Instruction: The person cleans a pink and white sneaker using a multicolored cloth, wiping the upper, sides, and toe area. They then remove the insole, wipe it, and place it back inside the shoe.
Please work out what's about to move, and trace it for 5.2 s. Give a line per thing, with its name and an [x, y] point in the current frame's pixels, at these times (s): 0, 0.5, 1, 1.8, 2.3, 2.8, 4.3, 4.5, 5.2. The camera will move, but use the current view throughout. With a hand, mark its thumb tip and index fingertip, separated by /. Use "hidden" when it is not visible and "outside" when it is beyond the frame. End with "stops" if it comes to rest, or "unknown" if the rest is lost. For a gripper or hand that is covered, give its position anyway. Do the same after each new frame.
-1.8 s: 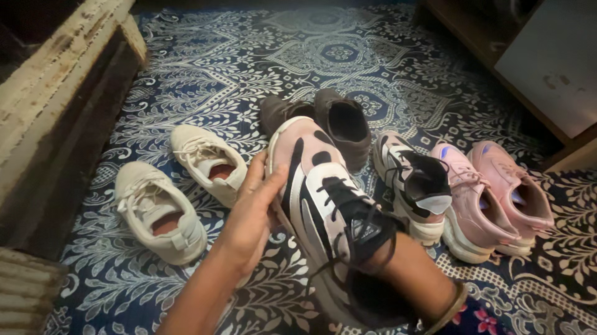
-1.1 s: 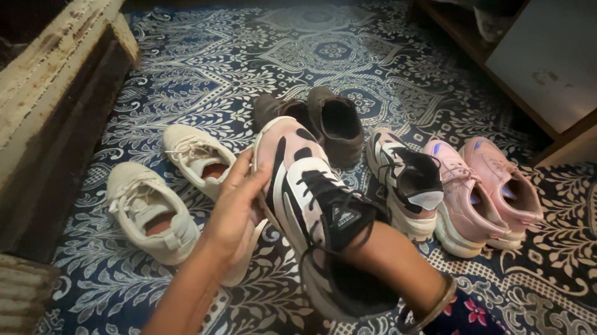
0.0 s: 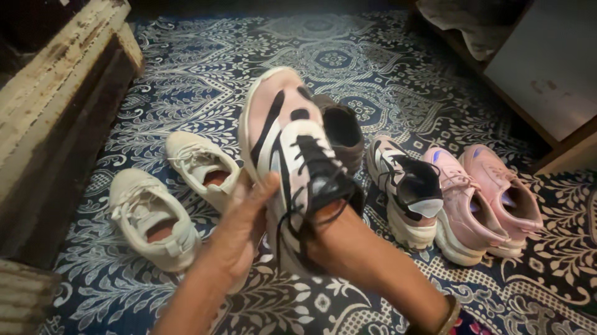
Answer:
pink, white and black sneaker: [294, 163] [275, 151] [277, 148] [255, 153] [248, 139] [281, 150] [258, 137] [264, 141] [271, 152]
yellow and red multicolored cloth: hidden hidden hidden [320, 218] [292, 222] [317, 278] [321, 239] [308, 276] [321, 278]
left hand: [271, 177]/[269, 153] [254, 166]/[264, 155] [255, 170]/[255, 142] [233, 166]/[227, 143] [231, 160]/[222, 137] [256, 168]/[249, 144] [244, 162]/[224, 143] [245, 163]/[226, 148] [248, 170]/[232, 153]
right hand: [307, 232]/[287, 193] [292, 245]/[281, 228] [302, 256]/[276, 237] [334, 201]/[320, 199] [309, 205]/[305, 193] [311, 245]/[309, 241] [309, 191]/[309, 180] [298, 215]/[293, 211] [309, 241]/[306, 245]

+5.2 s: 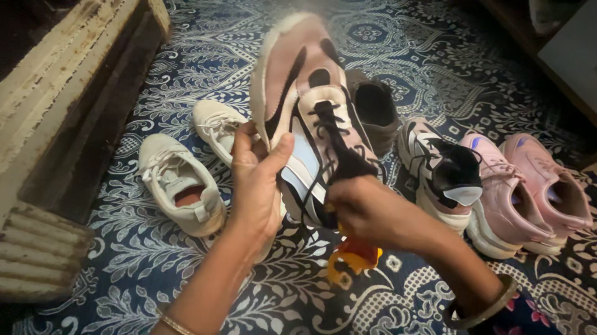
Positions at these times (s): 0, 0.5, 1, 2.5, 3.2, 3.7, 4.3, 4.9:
pink, white and black sneaker: [312, 121] [301, 126] [288, 123] [326, 140] [328, 163] [337, 199] [345, 210] [335, 207]
yellow and red multicolored cloth: [354, 254] [369, 167] [340, 182] [335, 204] [366, 125] [334, 142] [336, 179] [334, 202]
left hand: [288, 138]/[272, 119] [288, 142]/[268, 123] [271, 138]/[259, 131] [297, 149]/[283, 126] [312, 161]/[301, 140] [319, 163]/[317, 144] [325, 180]/[318, 161] [321, 194]/[313, 168]
right hand: [344, 216]/[340, 220] [388, 136]/[379, 128] [334, 222]/[326, 158] [347, 228]/[341, 228] [370, 146]/[367, 120] [341, 168]/[335, 133] [351, 167]/[345, 156] [344, 199]/[332, 195]

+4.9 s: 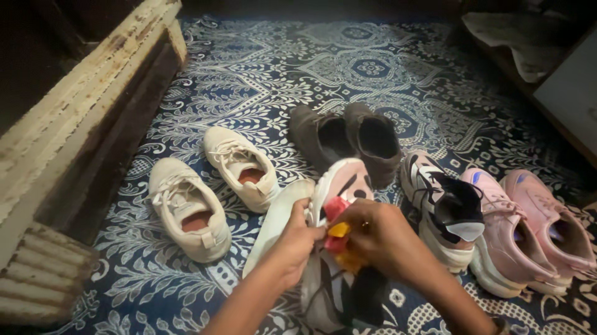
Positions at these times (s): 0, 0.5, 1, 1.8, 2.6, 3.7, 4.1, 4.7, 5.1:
pink, white and black sneaker: [340, 237] [317, 252] [314, 256] [323, 252] [323, 250] [325, 250] [326, 253] [328, 251] [325, 246]
yellow and red multicolored cloth: [340, 233] [369, 193] [330, 231] [361, 211] [365, 240] [353, 226] [363, 236] [360, 208] [362, 200]
left hand: [327, 224]/[320, 197] [336, 236]/[313, 205] [304, 232]/[303, 214] [318, 245]/[302, 210] [297, 210]/[297, 201] [305, 228]/[307, 210] [320, 229]/[312, 211] [326, 236]/[306, 223] [313, 220]/[294, 215]
right hand: [350, 231]/[338, 226] [393, 187]/[379, 183] [334, 239]/[335, 216] [364, 216]/[356, 210] [358, 227]/[365, 234] [351, 235]/[357, 225] [351, 241]/[364, 232] [364, 212]/[374, 208] [362, 217]/[372, 204]

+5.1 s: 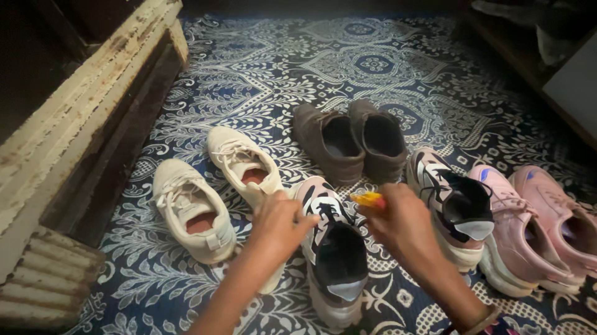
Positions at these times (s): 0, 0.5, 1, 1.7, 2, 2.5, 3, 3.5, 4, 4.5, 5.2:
pink, white and black sneaker: [332, 249] [330, 256] [328, 258] [327, 255] [327, 255] [330, 256] [322, 258] [326, 256] [327, 261] [327, 261] [324, 268]
yellow and red multicolored cloth: [369, 202] [357, 226] [374, 243] [374, 254] [372, 252] [380, 232] [350, 231] [346, 235] [373, 229] [326, 209] [333, 206]
left hand: [319, 223]/[300, 218] [313, 236]/[321, 217] [330, 226]/[324, 223] [325, 236]/[309, 232] [318, 237]/[307, 234] [327, 247]/[320, 209] [310, 226]/[317, 226] [313, 247]/[317, 234] [326, 245]/[334, 240] [324, 238]/[329, 235] [323, 240]/[326, 239]
right hand: [369, 219]/[380, 207] [367, 238]/[359, 226] [359, 247]/[360, 241] [357, 256]/[363, 246] [358, 251]/[361, 238] [371, 236]/[378, 222] [356, 244]/[356, 244] [345, 241]/[343, 239] [364, 233]/[360, 223] [352, 242]/[335, 226] [358, 236]/[345, 222]

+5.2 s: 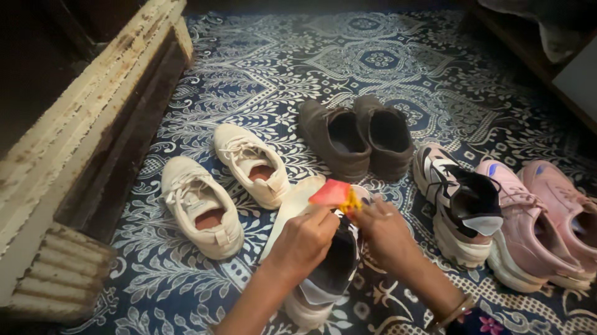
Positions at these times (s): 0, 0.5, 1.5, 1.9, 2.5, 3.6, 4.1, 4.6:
yellow and red multicolored cloth: [337, 196] [365, 215] [339, 204] [349, 210] [347, 219] [339, 218] [341, 219] [340, 210]
left hand: [327, 230]/[330, 229] [324, 237]/[333, 235] [324, 227]/[339, 220] [321, 226]/[335, 213] [325, 242]/[330, 214] [328, 238]/[333, 230] [324, 244]/[331, 237] [324, 245]/[329, 238]
right hand: [362, 225]/[349, 212] [371, 200]/[366, 201] [349, 212]/[347, 199] [366, 200]/[357, 202] [365, 205]/[355, 203] [346, 226]/[340, 220] [342, 243]/[337, 230] [340, 240]/[334, 228]

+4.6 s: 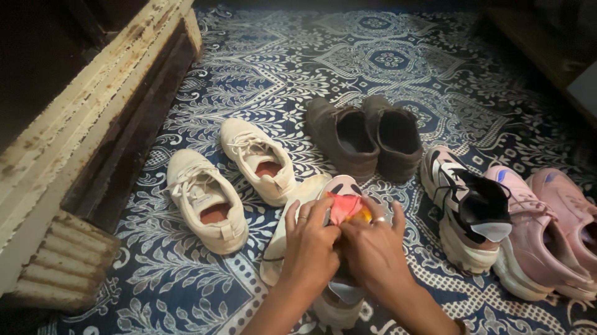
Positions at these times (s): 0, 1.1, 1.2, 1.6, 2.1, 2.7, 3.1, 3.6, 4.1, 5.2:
pink, white and black sneaker: [341, 253] [339, 256] [340, 253] [340, 252] [344, 252] [332, 238] [331, 241] [328, 236] [356, 155] [332, 139]
yellow and red multicolored cloth: [349, 211] [347, 216] [347, 214] [342, 213] [401, 192] [343, 225] [345, 232] [364, 234] [391, 205] [359, 218]
left hand: [332, 246]/[337, 239] [335, 254]/[340, 248] [336, 253]/[340, 249] [332, 247]/[337, 234] [334, 241]/[342, 226] [326, 225]/[327, 215] [332, 222]/[312, 210] [329, 222]/[315, 219] [316, 194]/[337, 202] [311, 189]/[325, 171]
right hand: [348, 242]/[341, 230] [337, 256]/[334, 230] [333, 251]/[332, 223] [346, 250]/[341, 238] [409, 189]/[404, 181] [349, 236]/[347, 226] [338, 247]/[329, 238] [324, 251]/[334, 236] [349, 217]/[362, 216] [335, 235]/[337, 230]

